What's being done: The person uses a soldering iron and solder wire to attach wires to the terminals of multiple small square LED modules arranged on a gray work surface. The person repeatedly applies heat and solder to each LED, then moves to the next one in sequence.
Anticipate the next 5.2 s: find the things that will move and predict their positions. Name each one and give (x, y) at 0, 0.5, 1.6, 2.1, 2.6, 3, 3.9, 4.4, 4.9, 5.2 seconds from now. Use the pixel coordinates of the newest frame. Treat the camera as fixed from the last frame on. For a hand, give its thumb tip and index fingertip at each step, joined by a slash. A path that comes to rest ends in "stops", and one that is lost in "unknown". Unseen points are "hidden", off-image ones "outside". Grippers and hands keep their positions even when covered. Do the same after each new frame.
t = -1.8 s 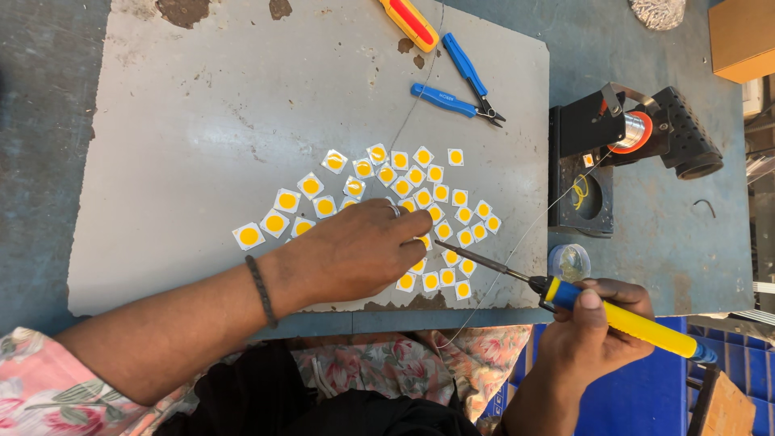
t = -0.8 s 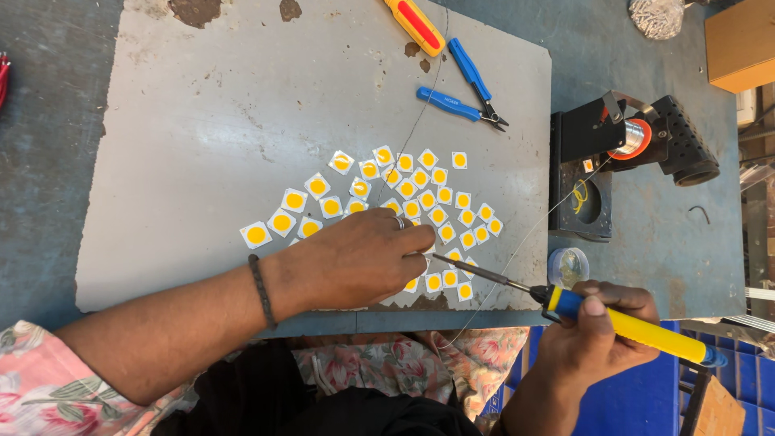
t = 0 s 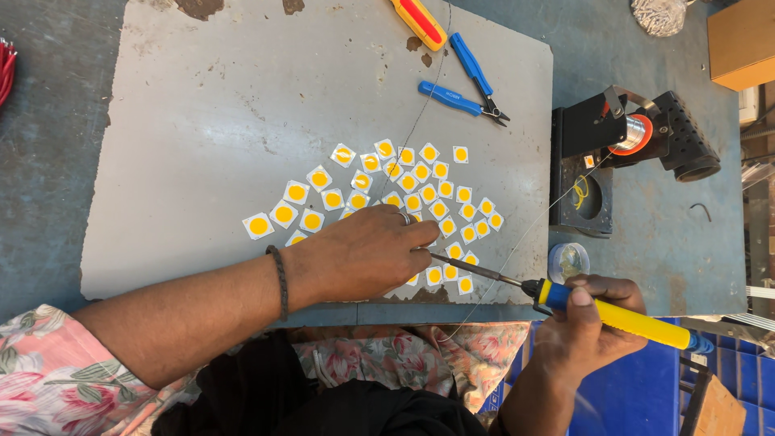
yellow and blue soldering iron: (563, 297) (574, 302) (552, 302) (559, 312) (554, 308) (565, 317) (546, 317) (582, 289) (576, 327) (612, 285)
loose length of solder wire: (415, 124) (415, 122) (412, 121) (416, 118) (413, 119) (412, 119) (414, 120) (400, 101) (360, 59) (334, 52)
left hand: (406, 270)/(406, 268) (399, 262)/(398, 254) (391, 267)/(391, 263) (399, 275)/(391, 269) (399, 272)/(393, 265) (388, 280)/(389, 270) (389, 271)/(388, 263) (394, 177)/(390, 166) (344, 82)/(346, 82) (305, 41)/(314, 36)
right hand: (583, 292)/(586, 292) (597, 301)/(596, 300) (568, 298)/(572, 298) (577, 307)/(582, 306) (570, 304)/(576, 302) (585, 316)/(590, 311) (568, 314)/(572, 309) (598, 336)/(606, 293) (588, 373)/(600, 327) (604, 329)/(638, 289)

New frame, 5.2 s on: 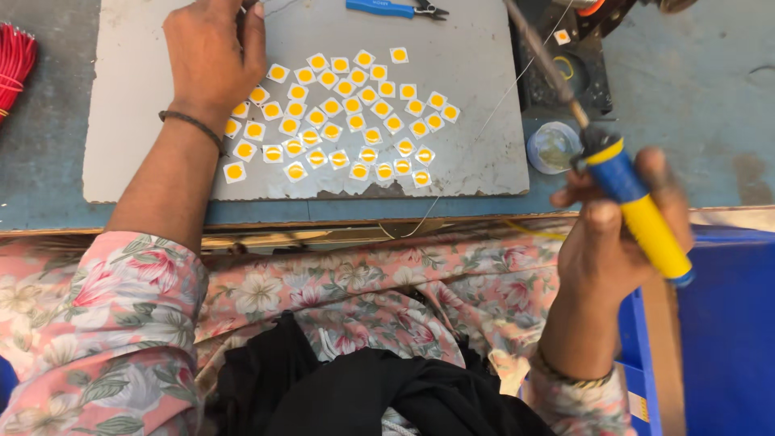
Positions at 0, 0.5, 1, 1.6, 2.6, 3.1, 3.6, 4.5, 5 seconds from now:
yellow and blue soldering iron: (609, 163) (654, 156) (635, 145) (588, 87) (615, 154) (594, 167) (576, 156) (571, 142) (558, 136)
loose length of solder wire: (279, 8) (228, 17) (265, 11) (306, 4) (352, 32) (359, 29) stops
left hand: (250, 4)/outside (235, 13)/(241, 14) unknown
right hand: (604, 211)/(648, 163) (655, 196)/(672, 157) (656, 189)/(646, 149) (614, 132)/(619, 101) (642, 179)/(650, 159) (631, 159)/(618, 167) (601, 143)/(592, 151) (593, 129)/(587, 134) (576, 120)/(572, 122)

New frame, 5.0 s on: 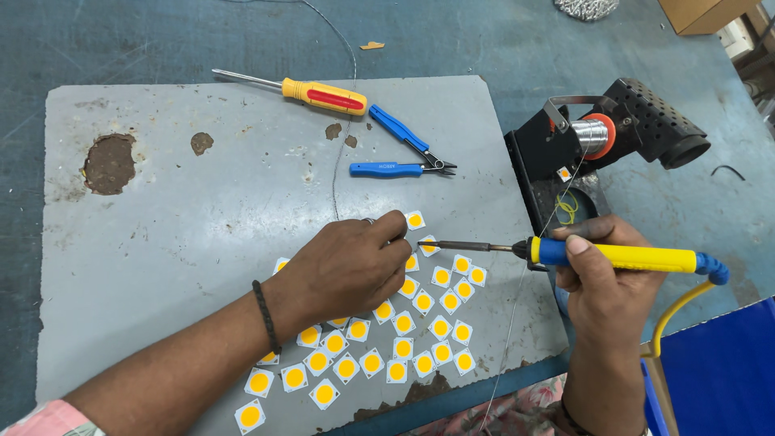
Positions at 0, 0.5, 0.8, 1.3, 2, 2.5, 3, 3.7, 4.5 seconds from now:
yellow and blue soldering iron: (558, 252) (575, 240) (566, 239) (560, 235) (563, 233) (566, 227) (557, 226) (567, 226) (558, 188)
loose length of solder wire: (338, 161) (341, 155) (345, 149) (345, 148) (338, 148) (339, 143) (339, 143) (360, 126) (391, 213)
left hand: (401, 272)/(391, 262) (406, 251)/(395, 243) (407, 248)/(399, 240) (403, 245)/(395, 238) (397, 244)/(391, 236) (407, 225)/(400, 221) (406, 226)/(399, 222) (380, 199)/(370, 190) (373, 204)/(365, 199)
right hand: (574, 239)/(569, 238) (598, 229)/(588, 232) (584, 227)/(580, 226) (574, 223)/(567, 222) (582, 220)/(575, 221) (585, 215)/(580, 214) (572, 213)/(568, 212) (596, 223)/(589, 224) (590, 180)/(577, 178)

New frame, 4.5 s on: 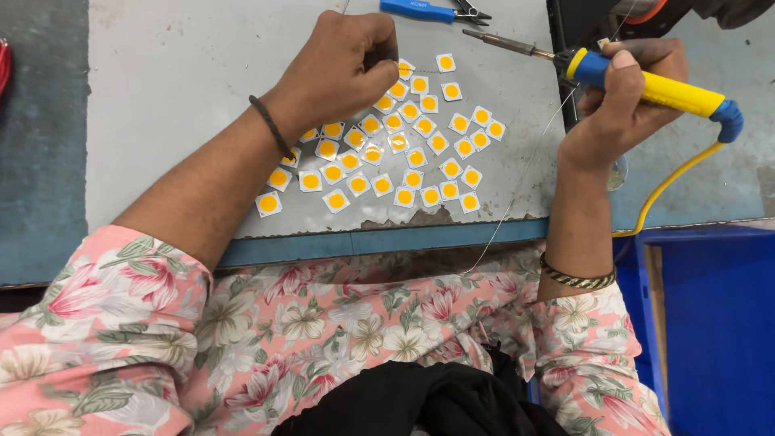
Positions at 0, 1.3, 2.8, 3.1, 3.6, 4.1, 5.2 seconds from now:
yellow and blue soldering iron: (596, 69) (590, 66) (580, 93) (567, 105) (571, 115) (565, 113) (565, 119)
loose length of solder wire: (418, 71) (419, 70) outside outside (349, 1) stops
left hand: (402, 57)/(394, 55) (414, 59)/(407, 42) (395, 81)/(391, 71) (399, 99)/(391, 92) (392, 105)/(382, 99) (392, 107)/(382, 100) (384, 114)/(381, 104)
right hand: (633, 55)/(619, 59) (625, 51)/(611, 57) (610, 83)/(601, 84) (591, 92)/(580, 99) (597, 99)/(590, 106) (589, 97)/(582, 103) (591, 105)/(587, 108)

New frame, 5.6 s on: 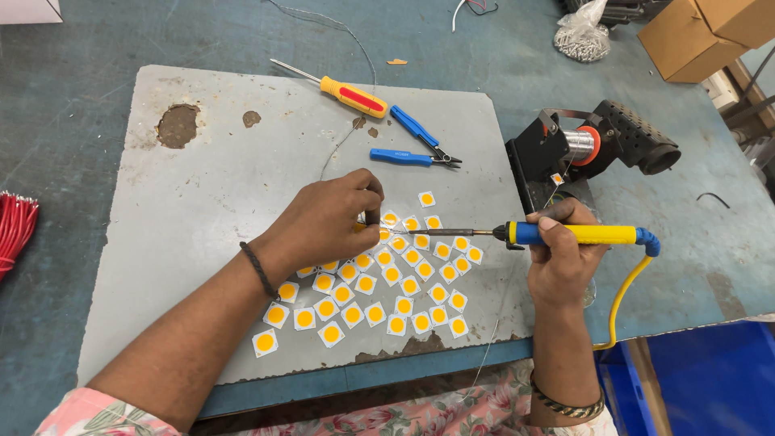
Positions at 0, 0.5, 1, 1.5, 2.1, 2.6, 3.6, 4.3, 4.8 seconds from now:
yellow and blue soldering iron: (530, 233) (543, 234) (542, 234) (562, 243) (558, 243) (559, 245) (566, 246) (563, 246) (578, 244)
loose length of solder wire: (340, 143) (347, 142) (349, 145) (355, 149) (356, 151) (354, 153) (360, 154) stops
left hand: (372, 232)/(367, 222) (383, 229)/(374, 223) (388, 234)/(384, 225) (400, 244)/(395, 236) (403, 250)/(398, 241) (394, 253)/(387, 246) (407, 257)/(400, 249) (407, 256)/(399, 253) (413, 264)/(404, 259)
right hand: (550, 222)/(548, 224) (567, 224)/(560, 227) (563, 224)/(558, 226) (590, 231)/(578, 235) (583, 231)/(572, 232) (587, 233)/(575, 239) (594, 232)/(579, 243) (589, 233)/(576, 241) (611, 235)/(597, 241)

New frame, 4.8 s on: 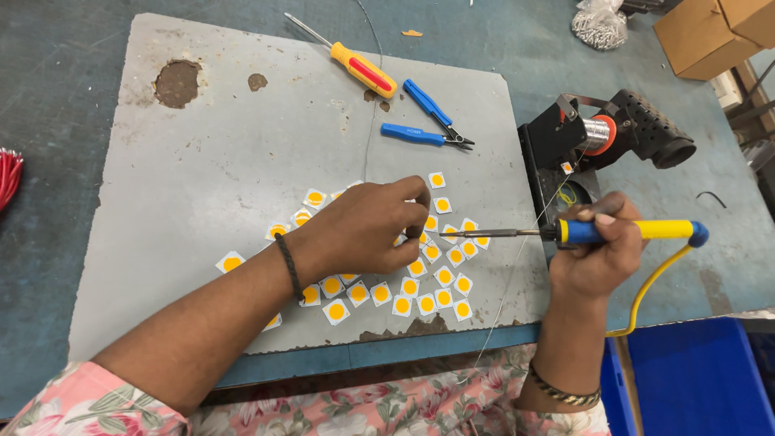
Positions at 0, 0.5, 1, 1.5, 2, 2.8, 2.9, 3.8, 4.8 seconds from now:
yellow and blue soldering iron: (579, 231) (589, 307) (584, 306) (596, 308) (560, 278) (558, 276) (561, 274) (560, 264) (566, 263)
left hand: (414, 246)/(405, 240) (421, 253)/(412, 248) (422, 251)/(418, 244) (422, 245)/(414, 238) (398, 229)/(396, 226) (403, 226)/(401, 223) (405, 225)/(402, 221) (410, 221)/(406, 220) (394, 210)/(386, 203)
right hand: (613, 223)/(598, 229) (622, 308)/(607, 309) (617, 310)/(601, 312) (626, 313)/(614, 312) (589, 277)/(578, 272) (585, 271)/(575, 265) (589, 269)/(579, 264) (585, 258)/(577, 255) (592, 261)/(581, 254)

